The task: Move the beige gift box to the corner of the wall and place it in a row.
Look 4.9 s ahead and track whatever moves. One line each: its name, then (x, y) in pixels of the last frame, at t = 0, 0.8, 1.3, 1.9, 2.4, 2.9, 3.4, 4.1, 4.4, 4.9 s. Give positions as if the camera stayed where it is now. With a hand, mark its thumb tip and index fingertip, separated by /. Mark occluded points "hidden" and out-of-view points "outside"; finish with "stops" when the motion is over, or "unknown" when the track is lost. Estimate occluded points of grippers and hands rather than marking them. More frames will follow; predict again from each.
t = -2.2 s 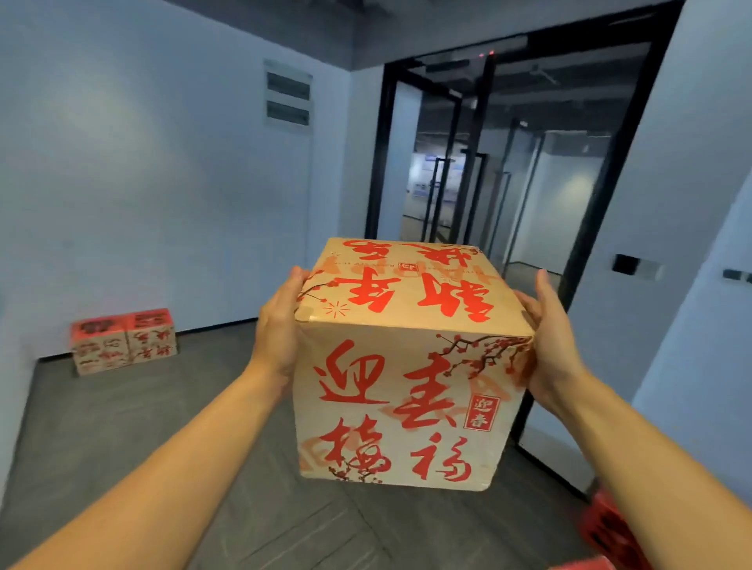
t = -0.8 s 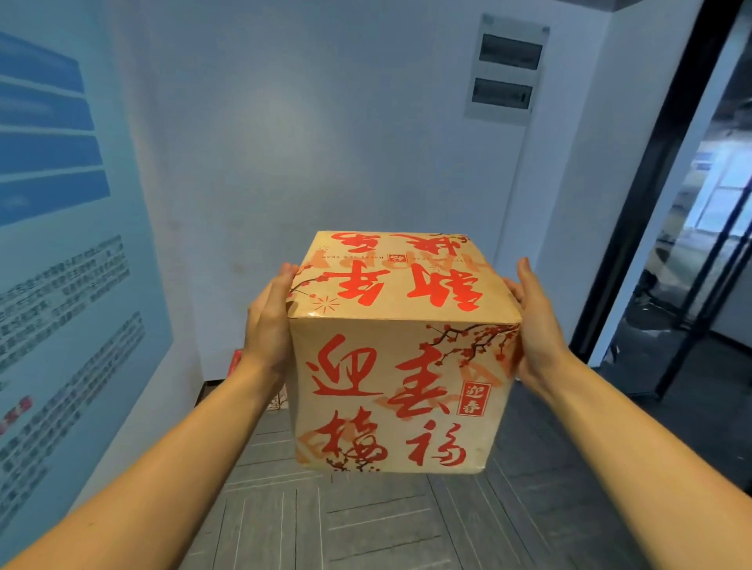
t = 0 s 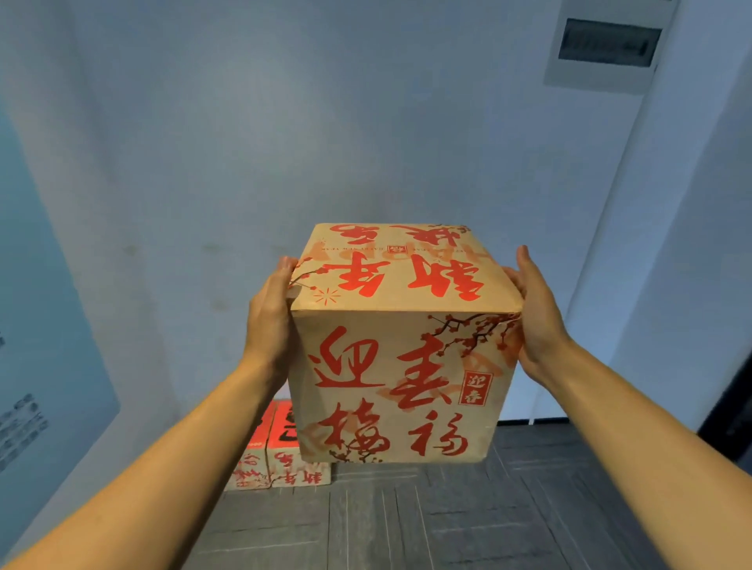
beige gift box with red calligraphy: (402, 341) (406, 265) (382, 313) (369, 397) (366, 428) (363, 426) (358, 423) (359, 415) stops
left hand: (289, 260)/(320, 268) (359, 235)/(360, 232) (346, 304)/(343, 298) (341, 408)/(338, 397) (343, 444)/(338, 434) (344, 450)/(339, 460) (336, 444)/(328, 452) (342, 435)/(342, 439) (352, 354)/(351, 359) (390, 232)/(388, 236)
right hand: (518, 257)/(474, 276) (457, 223)/(440, 231) (415, 295)/(410, 295) (397, 396)/(395, 388) (391, 429)/(386, 423) (387, 433)/(386, 432) (381, 433)/(382, 431) (386, 420)/(393, 420) (392, 368)/(395, 371) (433, 236)/(429, 240)

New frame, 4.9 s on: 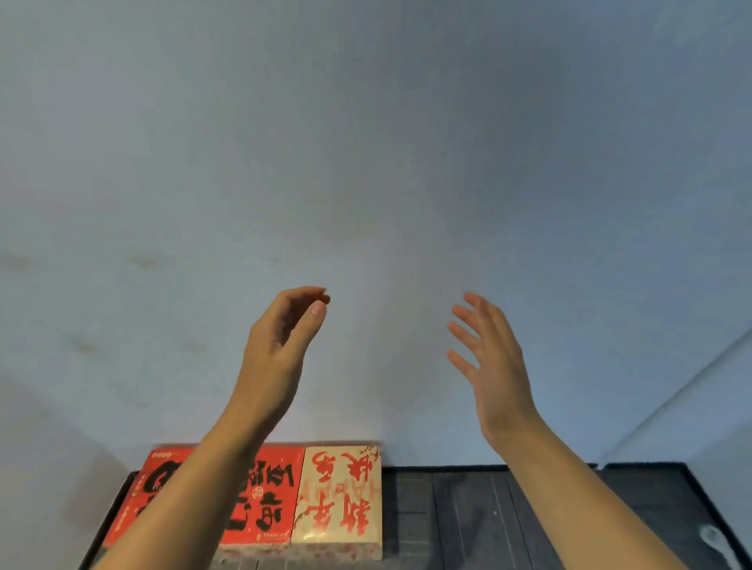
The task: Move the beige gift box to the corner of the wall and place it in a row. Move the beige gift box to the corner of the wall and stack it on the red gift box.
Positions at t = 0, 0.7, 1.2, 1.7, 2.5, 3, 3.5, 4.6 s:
left hand: (322, 305)/(330, 293) (629, 299)/(654, 293) unknown
right hand: (477, 309)/(462, 293) outside unknown

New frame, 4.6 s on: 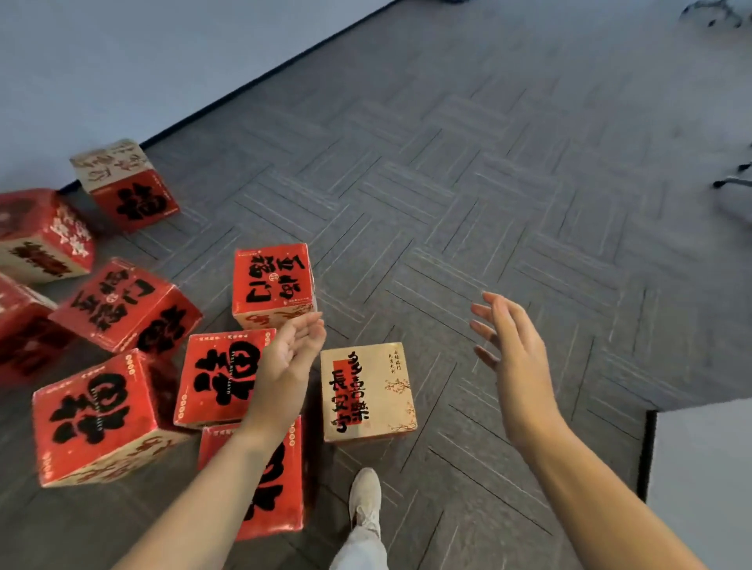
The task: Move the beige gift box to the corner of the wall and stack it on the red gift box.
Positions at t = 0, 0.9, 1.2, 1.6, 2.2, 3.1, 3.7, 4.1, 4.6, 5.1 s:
beige-topped gift box with red sides and black calligraphy: (368, 391) (369, 393) (371, 381) (367, 276) outside hidden hidden hidden hidden hidden
left hand: (324, 326)/(328, 310) (329, 385)/(318, 390) (330, 383)/(328, 380) (317, 280)/(315, 273) unknown
right hand: (502, 303)/(481, 289) (392, 371)/(410, 370) (396, 363)/(406, 366) (422, 258)/(428, 261) outside unknown

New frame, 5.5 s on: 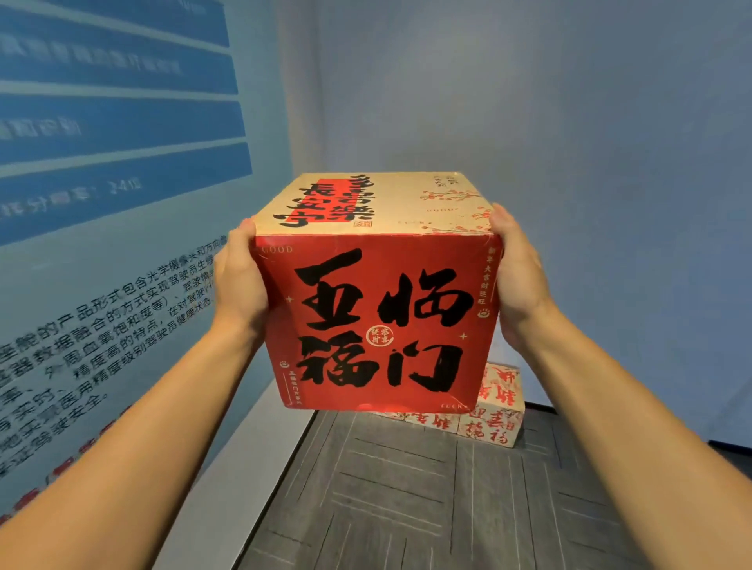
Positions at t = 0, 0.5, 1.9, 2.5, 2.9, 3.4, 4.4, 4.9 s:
beige-topped gift box with red sides and black calligraphy: (376, 296) (356, 205) (379, 313) (380, 326) (382, 324) (382, 324) (384, 284) (384, 284)
left hand: (251, 226)/(294, 242) (295, 183)/(315, 189) (351, 323)/(354, 314) (351, 340)/(356, 340) (355, 331)/(359, 333) (353, 332)/(359, 333) (366, 251)/(370, 253) (394, 159)/(401, 161)
right hand: (493, 210)/(476, 206) (425, 183)/(423, 177) (407, 323)/(409, 317) (403, 339)/(410, 336) (404, 340)/(409, 337) (407, 340)/(408, 336) (416, 261)/(421, 260) (445, 167)/(449, 170)

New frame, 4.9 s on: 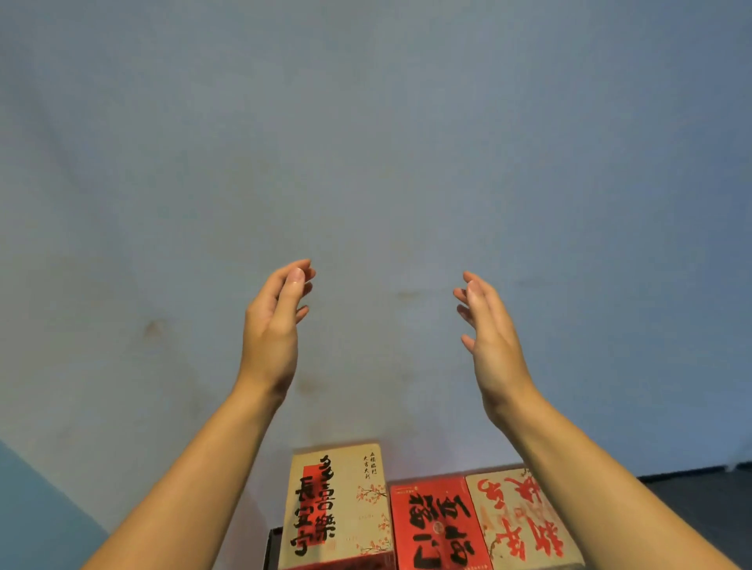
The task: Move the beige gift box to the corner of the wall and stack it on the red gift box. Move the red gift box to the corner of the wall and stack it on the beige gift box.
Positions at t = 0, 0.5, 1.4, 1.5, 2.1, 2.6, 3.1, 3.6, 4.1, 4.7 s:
left hand: (296, 275)/(315, 265) (518, 263)/(535, 263) unknown
right hand: (468, 283)/(461, 270) (701, 314)/(690, 299) unknown

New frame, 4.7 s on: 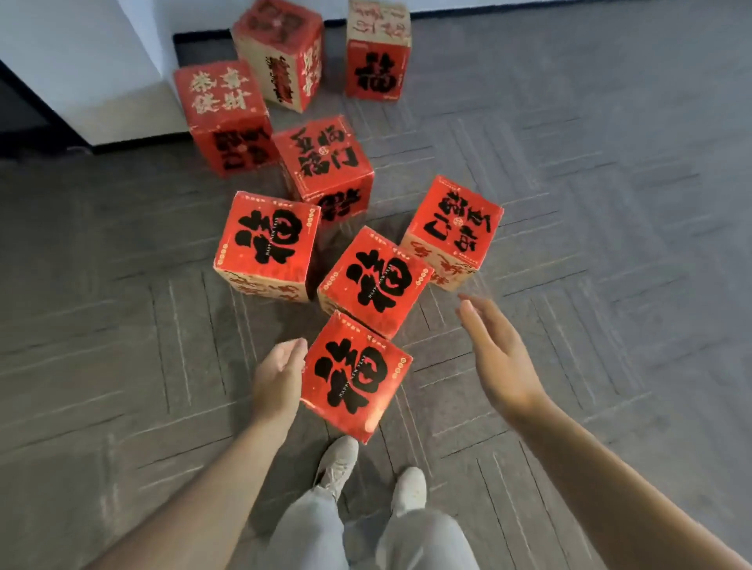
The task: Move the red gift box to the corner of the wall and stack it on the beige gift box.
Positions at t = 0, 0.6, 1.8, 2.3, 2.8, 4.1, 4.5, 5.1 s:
red gift box with large black 福 character: (354, 376) (354, 376) (304, 366) outside hidden hidden hidden hidden
left hand: (302, 338)/(307, 339) (298, 383)/(299, 386) (249, 396)/(235, 398) unknown
right hand: (466, 302)/(457, 292) (362, 318)/(358, 317) (323, 324)/(318, 317) outside unknown

